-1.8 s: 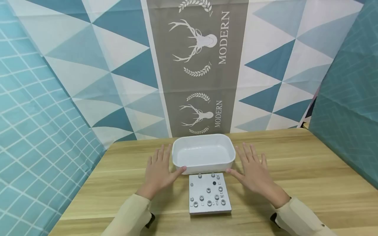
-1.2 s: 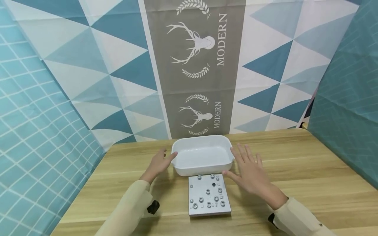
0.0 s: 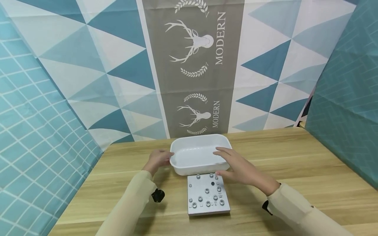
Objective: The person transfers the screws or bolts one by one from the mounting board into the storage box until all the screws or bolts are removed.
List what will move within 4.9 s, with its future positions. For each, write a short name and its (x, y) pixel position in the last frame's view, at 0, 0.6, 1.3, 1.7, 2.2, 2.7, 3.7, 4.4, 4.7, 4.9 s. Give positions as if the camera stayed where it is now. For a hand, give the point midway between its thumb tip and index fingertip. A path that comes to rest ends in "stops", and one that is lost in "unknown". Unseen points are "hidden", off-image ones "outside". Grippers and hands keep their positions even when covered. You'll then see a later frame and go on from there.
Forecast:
right hand: (212, 164) (213, 172) (213, 181) (214, 182) (212, 183) (211, 183) (213, 182) stops

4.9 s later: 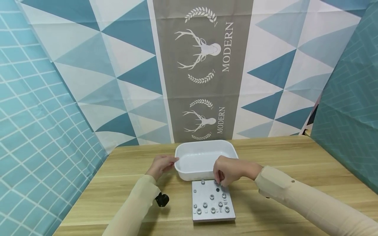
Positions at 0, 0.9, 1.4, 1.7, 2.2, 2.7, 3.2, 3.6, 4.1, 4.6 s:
small silver screw: hidden (222, 183) (221, 181) (219, 177) (217, 173) (216, 167) (215, 163) (213, 160) (210, 155) (210, 152)
right hand: (219, 185) (219, 181) (219, 178) (217, 176) (215, 172) (213, 166) (210, 163) (209, 159) (207, 154) (207, 150)

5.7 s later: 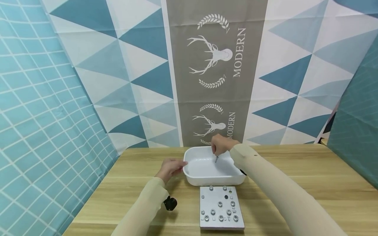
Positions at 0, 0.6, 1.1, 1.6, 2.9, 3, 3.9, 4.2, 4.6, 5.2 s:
right hand: (214, 155) (215, 157) (212, 163) (213, 172) (221, 196) (222, 198) (222, 201) (222, 201) stops

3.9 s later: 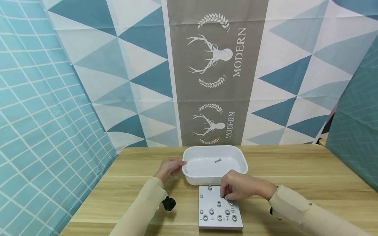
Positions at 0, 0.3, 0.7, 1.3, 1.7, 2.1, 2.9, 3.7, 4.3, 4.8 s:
black screw: (224, 196) (225, 196) (225, 197) (225, 195) (225, 196) (225, 195) (224, 190) (222, 179) (222, 172) (222, 168)
right hand: (221, 201) (221, 201) (220, 199) (222, 198) (223, 196) (223, 193) (221, 190) (220, 178) (219, 171) (219, 167)

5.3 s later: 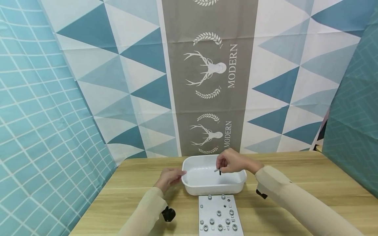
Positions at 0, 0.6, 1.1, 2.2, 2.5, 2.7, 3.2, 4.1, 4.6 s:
black screw: (220, 172) (217, 167) (215, 164) (211, 159) (210, 158) (209, 158) (222, 170) stops
right hand: (217, 171) (214, 167) (213, 163) (209, 158) (207, 157) (206, 156) (208, 158) (212, 164) (215, 170)

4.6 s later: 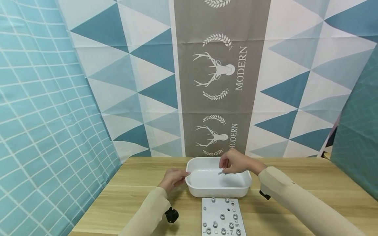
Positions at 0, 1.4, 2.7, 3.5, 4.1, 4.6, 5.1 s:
right hand: (220, 172) (231, 189) (233, 216) (231, 219) (232, 218) stops

